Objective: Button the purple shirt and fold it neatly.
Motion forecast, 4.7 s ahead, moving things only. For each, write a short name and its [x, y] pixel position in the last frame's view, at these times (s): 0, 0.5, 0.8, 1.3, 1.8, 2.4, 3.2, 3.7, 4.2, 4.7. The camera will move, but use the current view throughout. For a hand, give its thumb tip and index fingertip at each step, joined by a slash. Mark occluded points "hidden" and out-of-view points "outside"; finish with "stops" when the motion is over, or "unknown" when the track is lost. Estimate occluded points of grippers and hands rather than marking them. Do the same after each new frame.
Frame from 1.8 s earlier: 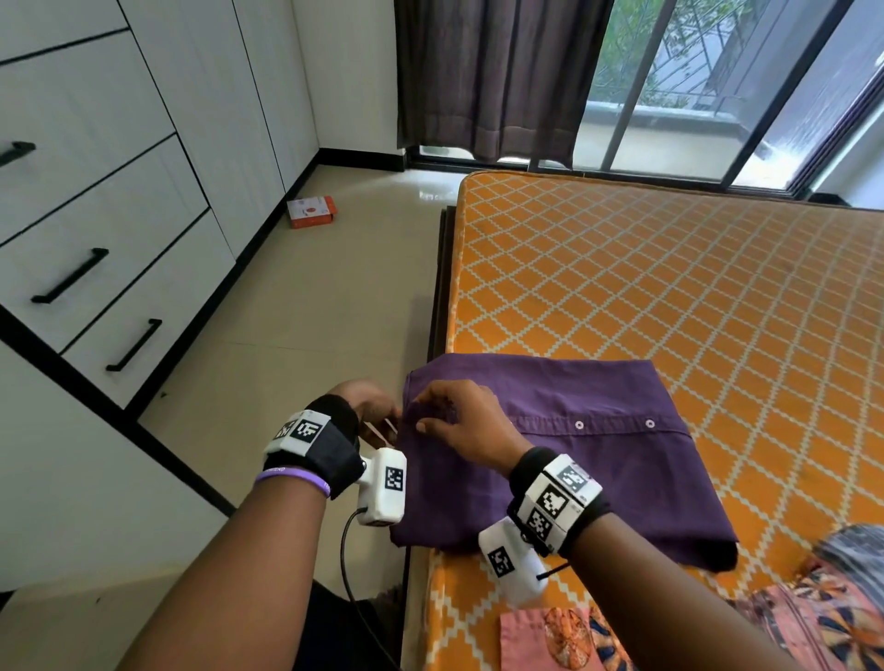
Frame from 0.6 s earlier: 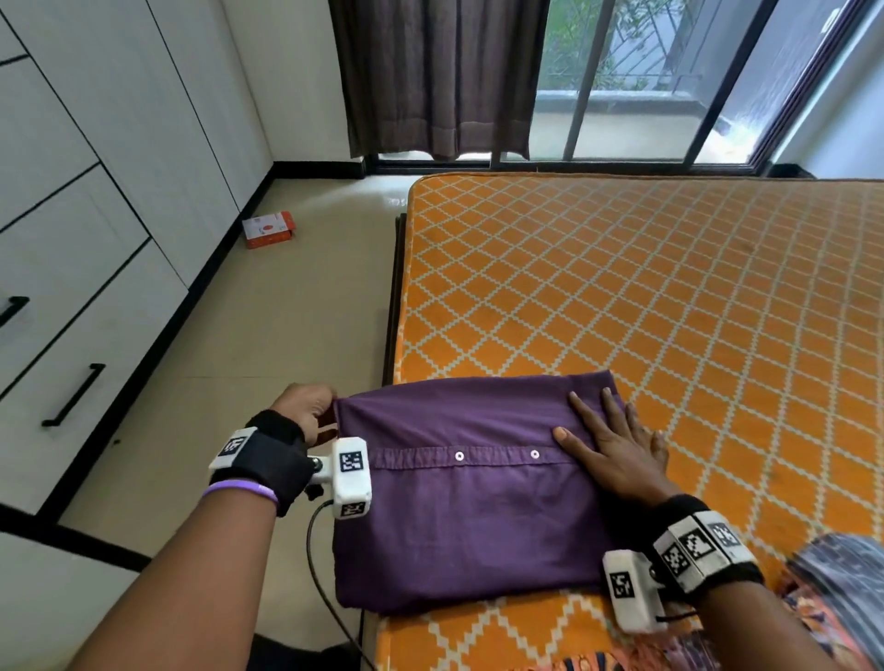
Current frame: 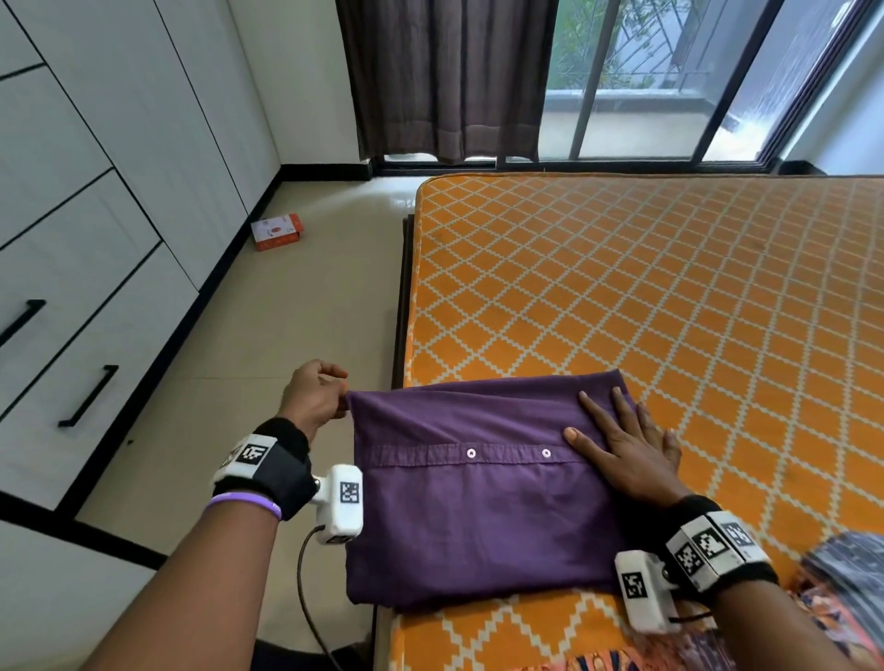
purple button-up shirt: [490, 487] [522, 485] [531, 485] [521, 488] [536, 472] [861, 298] [602, 475] [561, 460] [616, 449] [631, 447]
left hand: [335, 385]/[344, 379] [471, 458]/[438, 408] [414, 405]/[372, 402] [367, 395]/[369, 381] [425, 393]/[405, 392] [505, 395]/[513, 417] [526, 453]/[521, 455] [493, 428]/[474, 407] [634, 382]/[589, 335] [583, 444]/[544, 418]
right hand: [569, 430]/[581, 393] [625, 451]/[643, 449] [629, 436]/[616, 467] [641, 433]/[617, 462] [654, 382]/[625, 399] [681, 274]/[700, 313] [572, 481]/[598, 434] [563, 472]/[559, 443] [656, 382]/[591, 401] [670, 419]/[658, 401]

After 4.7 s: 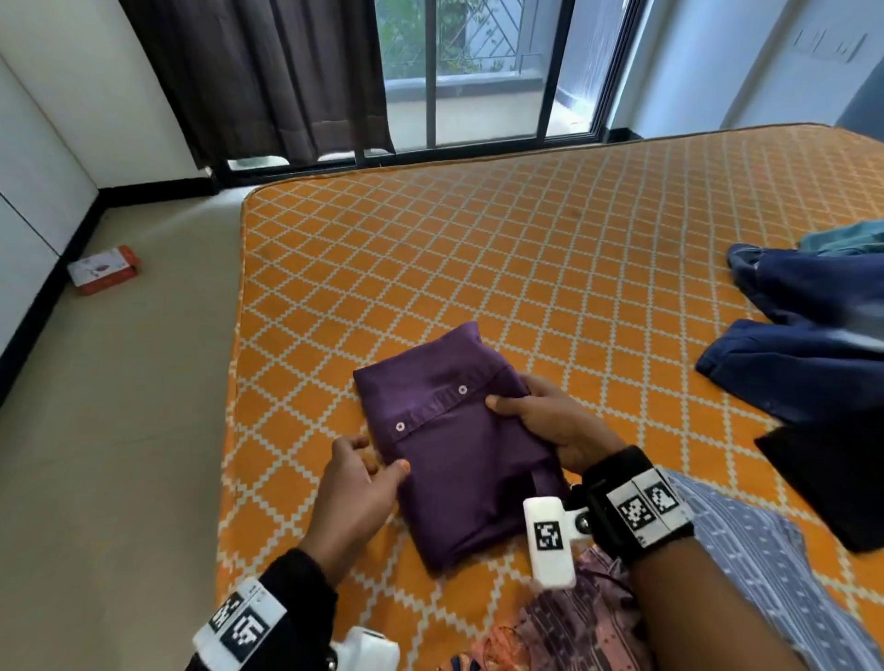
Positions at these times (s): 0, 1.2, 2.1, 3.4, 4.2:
purple button-up shirt: [456, 443] [456, 425] [470, 421] [465, 443] [662, 478]
left hand: [406, 455]/[370, 436] [517, 508]/[522, 470] [529, 520]/[520, 487] [456, 454]/[397, 465] [625, 496]/[649, 451]
right hand: [488, 405]/[476, 390] [565, 480]/[559, 450] [591, 476]/[590, 461] [503, 460]/[528, 415] [701, 407]/[603, 426]

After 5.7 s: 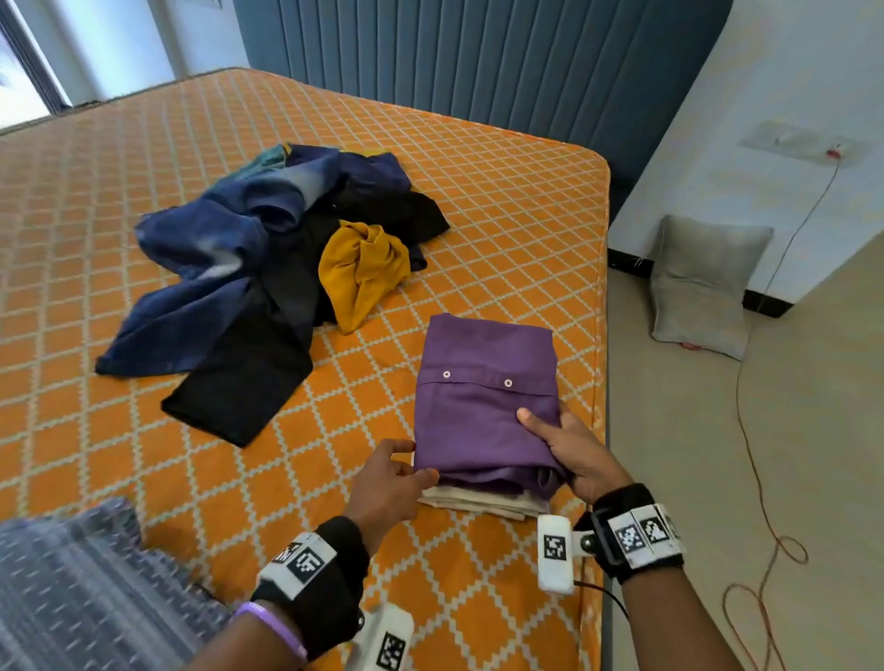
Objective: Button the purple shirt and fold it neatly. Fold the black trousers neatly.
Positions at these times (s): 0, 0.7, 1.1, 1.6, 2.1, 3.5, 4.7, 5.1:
black trousers: [262, 346] [262, 346] [262, 346] [216, 312] [194, 399] outside outside outside
left hand: [434, 467]/[417, 448] [361, 425]/[368, 434] [185, 378]/[191, 378] [64, 320]/[151, 361] [149, 450]/[176, 422] unknown
right hand: [515, 406]/[522, 394] [468, 440]/[486, 420] [277, 372]/[284, 354] [207, 337]/[177, 353] [246, 368]/[262, 388] outside/[36, 371] outside outside

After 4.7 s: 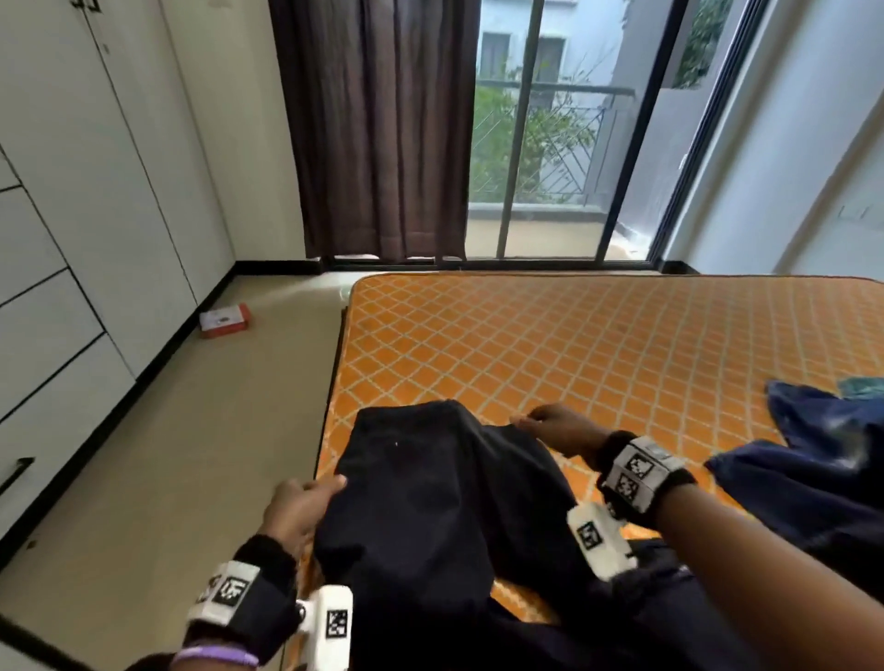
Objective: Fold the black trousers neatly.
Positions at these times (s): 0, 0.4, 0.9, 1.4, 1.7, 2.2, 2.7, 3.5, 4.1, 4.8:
black trousers: [449, 533] [435, 506] [425, 525] [399, 525] [405, 466] [435, 519] [551, 543] [659, 369] [538, 39] outside
left hand: [348, 474]/[339, 494] [379, 428]/[377, 445] [342, 413]/[353, 425] [301, 411]/[312, 432] [291, 385]/[311, 400] [362, 416]/[394, 418] [543, 396]/[576, 370] outside [418, 97]/[433, 61] outside
right hand: [510, 417]/[526, 437] [489, 434]/[495, 436] [513, 427]/[523, 445] [443, 428]/[475, 430] [497, 358]/[489, 363] [502, 415]/[478, 404] [552, 382]/[499, 356] [667, 62]/outside unknown

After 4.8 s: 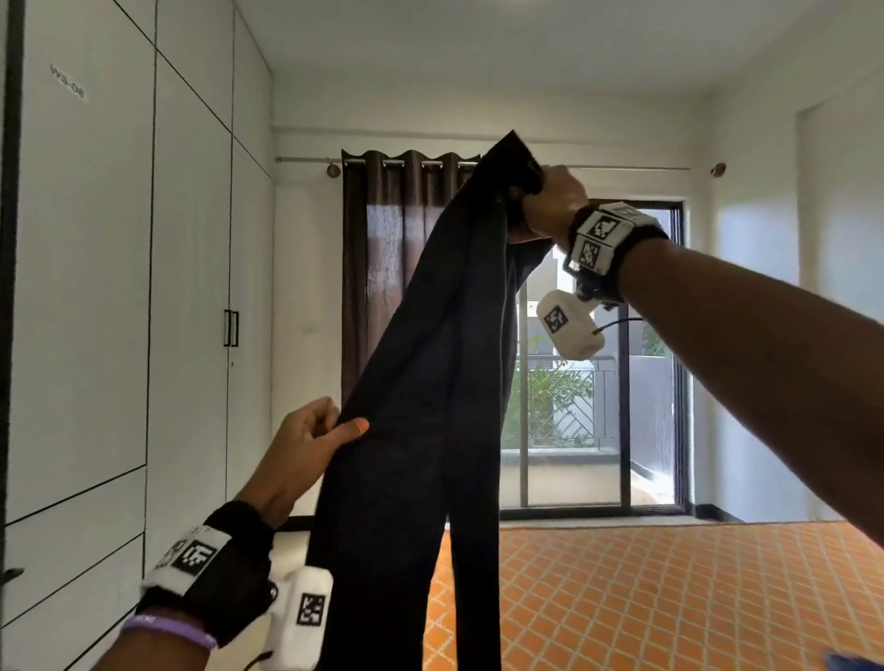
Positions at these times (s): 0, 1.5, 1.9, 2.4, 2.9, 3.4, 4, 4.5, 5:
black trousers: [421, 415] [496, 438] [522, 544] [568, 577] [527, 572] outside outside outside outside
left hand: [364, 421]/[348, 436] [365, 482]/[385, 488] [402, 545]/[401, 567] [440, 626]/[438, 630] [346, 564]/[357, 552] outside outside outside outside
right hand: [517, 194]/[518, 195] [646, 277]/[653, 279] [668, 378]/[709, 404] [715, 379]/[731, 398] [701, 524]/[694, 524] outside outside outside outside

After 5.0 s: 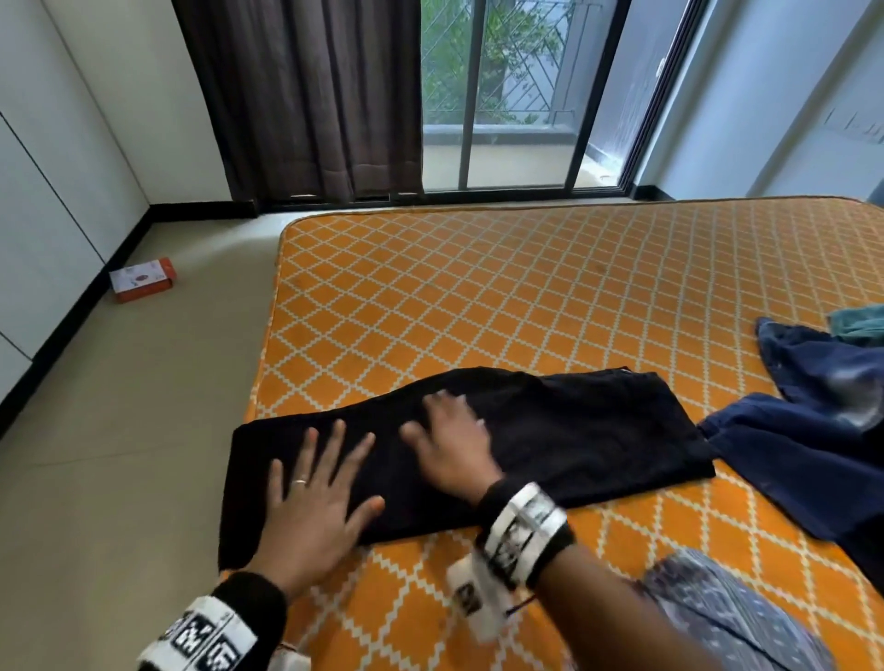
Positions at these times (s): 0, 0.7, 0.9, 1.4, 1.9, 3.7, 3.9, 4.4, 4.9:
black trousers: [470, 450] [470, 450] [470, 450] [470, 450] [470, 450] [415, 453] [374, 455] [347, 471] [491, 447]
left hand: [387, 492]/[363, 433] [357, 478]/[308, 438] [390, 494]/[365, 443] [383, 496]/[340, 444] [381, 491]/[339, 441] [60, 495]/[71, 488] outside [187, 386]/[146, 323] [421, 536]/[417, 457]
right hand: [409, 425]/[430, 402] [513, 420]/[534, 394] [386, 495]/[402, 442] [565, 417]/[590, 394] [495, 427]/[508, 393] [333, 558]/[336, 482] [335, 512]/[367, 448] [340, 454]/[321, 460] [547, 383]/[529, 395]

